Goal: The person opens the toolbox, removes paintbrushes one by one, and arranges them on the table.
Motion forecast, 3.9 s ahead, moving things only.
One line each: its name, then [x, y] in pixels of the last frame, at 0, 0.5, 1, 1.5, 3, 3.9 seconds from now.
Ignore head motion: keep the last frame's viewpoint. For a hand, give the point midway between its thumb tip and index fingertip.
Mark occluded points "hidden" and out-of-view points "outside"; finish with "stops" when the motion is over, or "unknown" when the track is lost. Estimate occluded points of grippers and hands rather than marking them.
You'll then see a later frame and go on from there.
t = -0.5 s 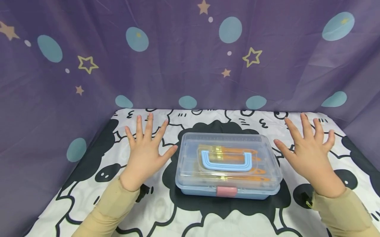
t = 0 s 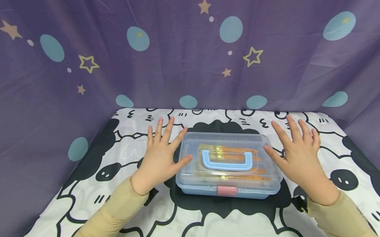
left hand: [186, 142] [195, 155] [200, 164] stops
right hand: [264, 134] [249, 145] [234, 163] [220, 185] [216, 194] [218, 192]

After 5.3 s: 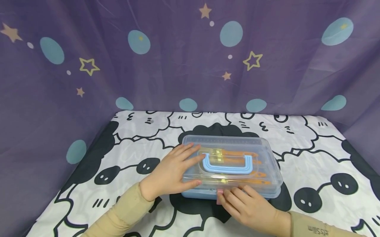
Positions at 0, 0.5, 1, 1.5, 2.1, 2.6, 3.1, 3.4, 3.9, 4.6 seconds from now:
right hand: [217, 199] [217, 198] [217, 198] [220, 199] [220, 206] [219, 216] [218, 223] [218, 224] [218, 222] [222, 224]

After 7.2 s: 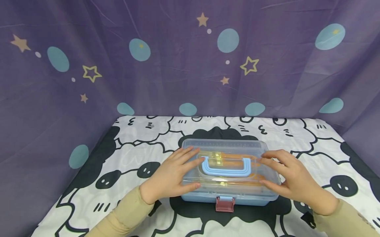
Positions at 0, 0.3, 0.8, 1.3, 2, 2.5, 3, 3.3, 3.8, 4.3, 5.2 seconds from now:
left hand: [198, 170] [198, 170] [198, 174] [193, 179] unknown
right hand: [254, 170] [257, 175] [258, 180] [259, 181] [260, 180] [261, 176] [260, 182] [258, 184] [261, 179] [263, 178] [264, 168]

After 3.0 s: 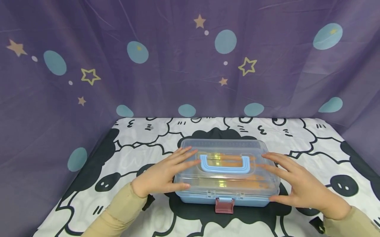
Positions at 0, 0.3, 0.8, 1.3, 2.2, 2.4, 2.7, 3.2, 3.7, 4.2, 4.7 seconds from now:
right hand: [259, 182] [256, 184] [260, 180] [261, 178] [262, 168] [263, 167] [262, 163] [264, 159] [265, 149] [266, 141] [264, 134]

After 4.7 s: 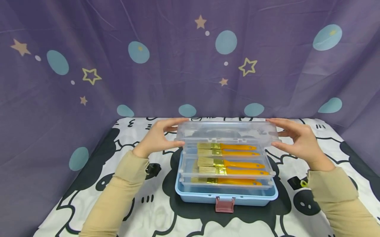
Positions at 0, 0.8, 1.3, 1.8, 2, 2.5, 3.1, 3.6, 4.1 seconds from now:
left hand: [183, 132] [179, 128] [178, 123] [178, 119] [176, 120] [174, 121] [172, 120] [172, 118] [175, 120]
right hand: [264, 133] [266, 128] [266, 126] [266, 120] [266, 120] [265, 116] [264, 115] [270, 126] [263, 128]

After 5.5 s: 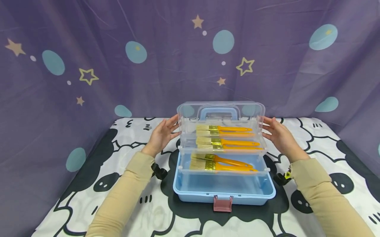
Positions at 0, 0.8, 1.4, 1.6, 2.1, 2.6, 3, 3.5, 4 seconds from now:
right hand: [260, 117] [261, 116] [261, 119] [261, 120] [262, 119] [264, 120] [264, 121] [263, 123] [261, 125]

